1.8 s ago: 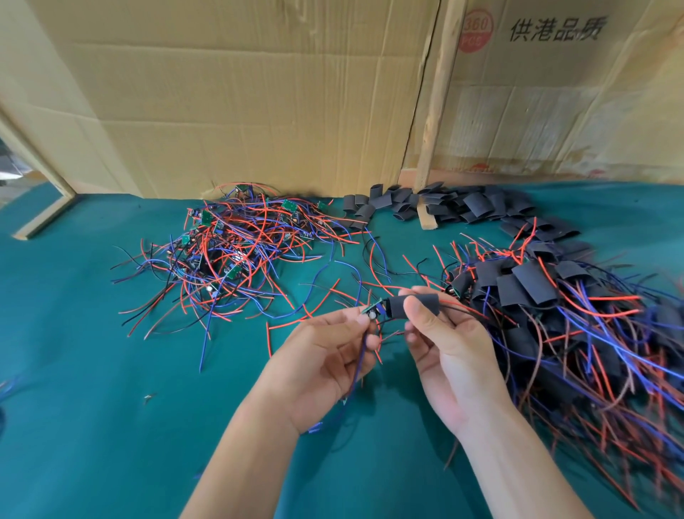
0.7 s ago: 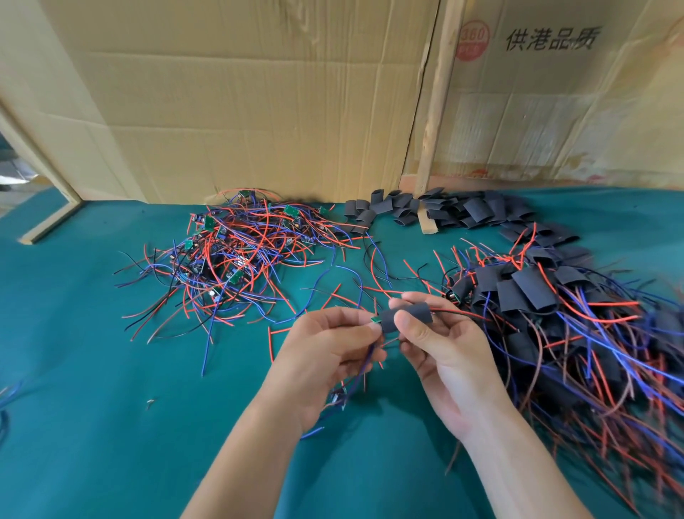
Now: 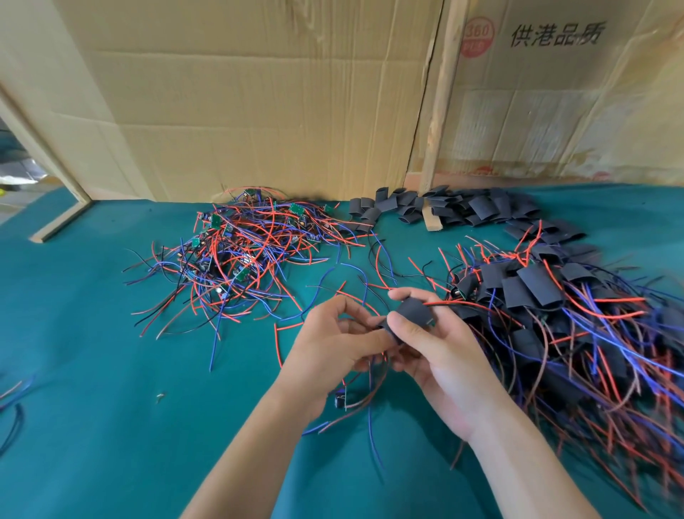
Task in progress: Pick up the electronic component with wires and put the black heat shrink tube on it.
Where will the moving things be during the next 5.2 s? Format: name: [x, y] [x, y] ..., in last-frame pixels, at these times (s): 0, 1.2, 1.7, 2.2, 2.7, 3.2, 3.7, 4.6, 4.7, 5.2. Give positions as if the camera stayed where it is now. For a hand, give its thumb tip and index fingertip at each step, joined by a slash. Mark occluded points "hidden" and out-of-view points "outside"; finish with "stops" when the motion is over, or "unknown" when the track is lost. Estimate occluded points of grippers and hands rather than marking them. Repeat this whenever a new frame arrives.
small circuit board with wires: [404, 321] [499, 257] [475, 285] [475, 285] [475, 285] [475, 285] [475, 285] hidden hidden hidden
black heat shrink tube: [410, 317] [487, 253] [463, 280] stops
small circuit board with wires: hidden hidden [228, 281] [251, 286] [363, 353] [347, 357] [359, 367] [367, 377] [368, 377] [374, 345]
black heat shrink tube: hidden hidden hidden hidden hidden [384, 322] [364, 337] [415, 296] [408, 300] [397, 322]
left hand: [396, 335]/[374, 324] [227, 316]/[225, 339] [246, 309]/[243, 291] [267, 292]/[283, 293] [362, 335]/[366, 334] [338, 320]/[352, 334] [349, 338]/[366, 329] [357, 341]/[376, 342] [361, 340]/[382, 340] [390, 359]/[367, 335]
right hand: [391, 319]/[389, 296] [479, 275]/[485, 242] [447, 243]/[451, 241] [444, 225]/[436, 229] [450, 208]/[456, 208] [387, 328]/[398, 327] [358, 360]/[378, 346] [404, 296]/[423, 272] [395, 302]/[418, 278] [389, 325]/[400, 312]

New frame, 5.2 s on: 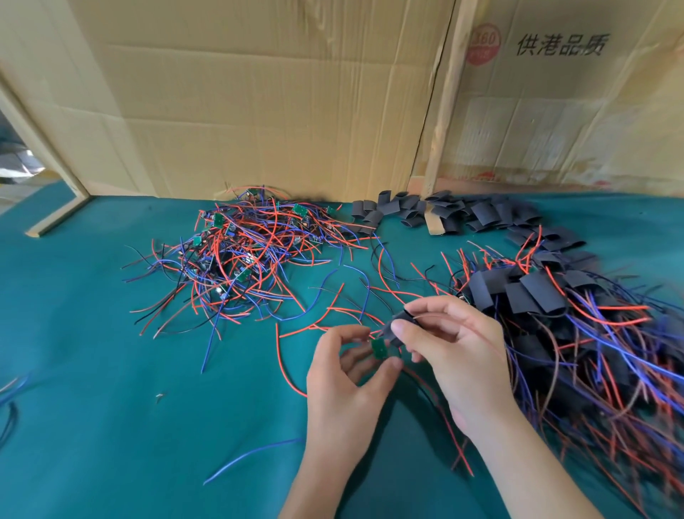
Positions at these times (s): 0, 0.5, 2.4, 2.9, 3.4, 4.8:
small circuit board with wires: [378, 348] [382, 345] [497, 279] stops
black heat shrink tube: [400, 325] [392, 330] [498, 276] stops
small circuit board with wires: hidden hidden hidden [237, 270] [346, 354] [344, 361]
left hand: [394, 362]/[372, 338] [378, 354]/[376, 344] [411, 265]/[419, 238] [237, 276]/[233, 273] [356, 349]/[371, 342] [351, 343]/[373, 344]
right hand: [395, 328]/[407, 316] [392, 330]/[397, 314] [374, 366]/[367, 366] [334, 344]/[333, 351] [455, 248]/[451, 229] [435, 199]/[452, 197]

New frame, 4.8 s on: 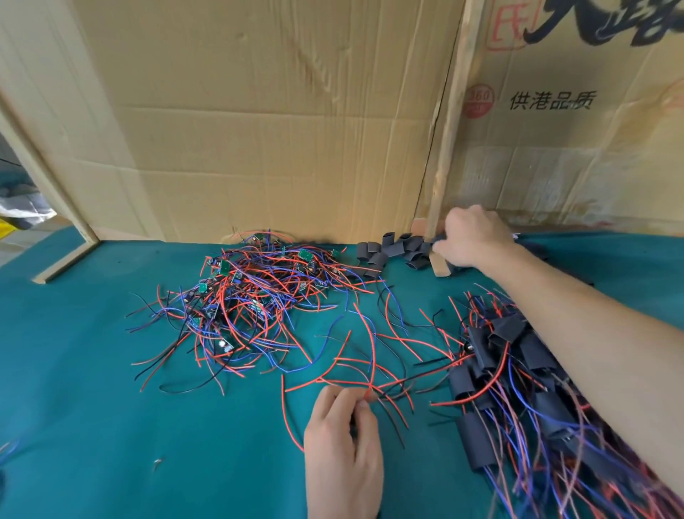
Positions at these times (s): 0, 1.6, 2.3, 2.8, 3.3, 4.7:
small circuit board with wires: [354, 422] [342, 424] [328, 463] [347, 481] [351, 485] [374, 393]
black heat shrink tube: hidden [373, 402] [459, 340] [466, 337] [459, 340] [397, 375]
left hand: [361, 401]/[384, 402] [373, 433]/[367, 431] [345, 454]/[362, 435] [368, 478]/[401, 464] [369, 482]/[401, 476] [375, 414]/[365, 381]
right hand: [439, 244]/[457, 242] [365, 424]/[379, 411] [464, 345]/[467, 327] [473, 345]/[468, 320] [467, 346]/[465, 323] [404, 384]/[397, 350]

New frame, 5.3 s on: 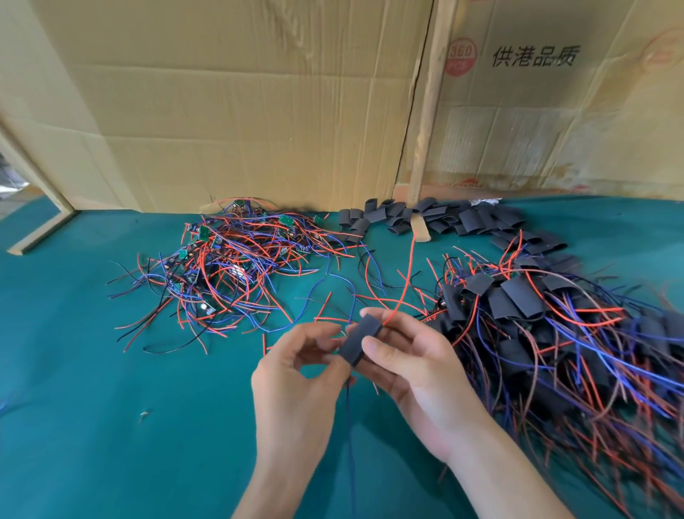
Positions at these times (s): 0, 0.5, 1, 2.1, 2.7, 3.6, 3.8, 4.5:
small circuit board with wires: [355, 346] [438, 244] [478, 297] stops
black heat shrink tube: [359, 339] [440, 239] [477, 294] stops
small circuit board with wires: hidden hidden hidden [367, 296] [417, 319] [368, 299] [354, 271] [374, 322]
black heat shrink tube: hidden hidden hidden hidden hidden hidden [485, 179] [395, 316]
left hand: [339, 363]/[346, 335] [418, 269]/[443, 245] [304, 280]/[316, 251] [362, 297]/[341, 276] [413, 305]/[413, 293] [362, 280]/[359, 282] [348, 252]/[349, 250] [383, 301]/[394, 311]

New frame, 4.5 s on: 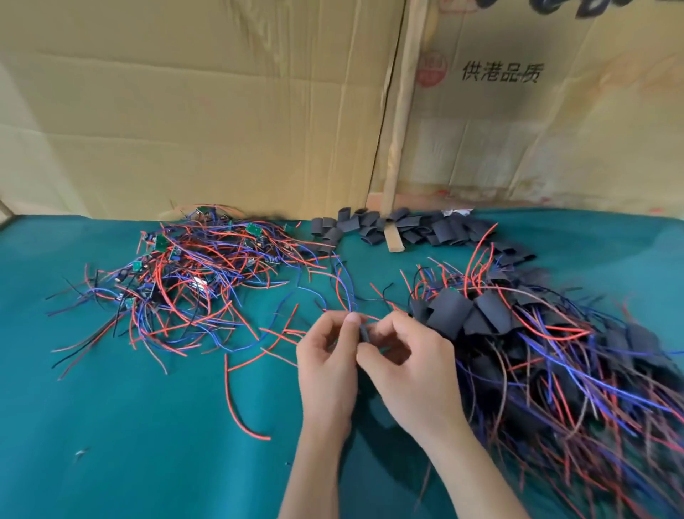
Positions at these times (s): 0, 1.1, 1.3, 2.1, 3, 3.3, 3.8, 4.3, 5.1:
small circuit board with wires: [344, 340] [398, 363] [397, 364] [386, 361] [383, 352] [381, 346] [391, 335] [387, 333] [402, 322]
black heat shrink tube: [366, 335] [492, 279] [478, 282] [469, 289] [425, 313] [395, 331] [412, 318] [415, 314] [408, 317]
left hand: [353, 318]/[365, 328] [413, 356]/[432, 352] [411, 358]/[431, 352] [402, 357]/[422, 348] [395, 351]/[412, 327] [383, 366]/[383, 302] [379, 342]/[385, 335] [382, 339]/[389, 333] [392, 328]/[380, 313]
right hand: [358, 347]/[370, 350] [498, 280]/[508, 281] [485, 285]/[492, 283] [474, 295]/[486, 287] [426, 318]/[441, 280] [395, 332]/[387, 315] [409, 318]/[406, 297] [392, 323]/[405, 306] [385, 324]/[390, 291]

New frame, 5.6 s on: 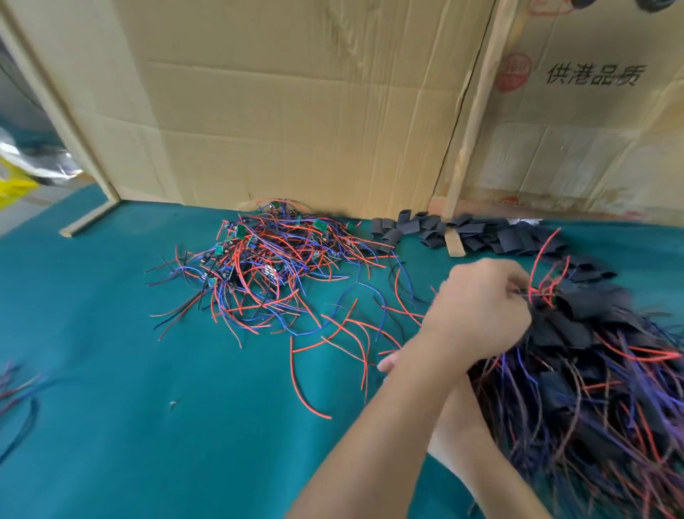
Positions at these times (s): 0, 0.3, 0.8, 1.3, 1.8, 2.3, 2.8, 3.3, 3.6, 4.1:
small circuit board with wires: hidden hidden hidden hidden hidden hidden [324, 284] [416, 343] [437, 351] [448, 372]
left hand: [495, 300]/[525, 288] [259, 281]/[256, 274] [295, 279]/[265, 272] [280, 285]/[278, 278] [310, 293]/[308, 296] [290, 279]/[294, 276] [324, 291]/[326, 279] [422, 355]/[419, 319] [451, 353]/[439, 322] [447, 345]/[467, 369]
right hand: [400, 381]/[395, 384] [390, 383]/[379, 382] [390, 384]/[378, 382] [389, 383]/[378, 382] [389, 384]/[378, 381] [389, 384]/[378, 381] [390, 382]/[379, 380] [421, 331]/[411, 329] [423, 330]/[415, 324] [439, 226]/[431, 225]

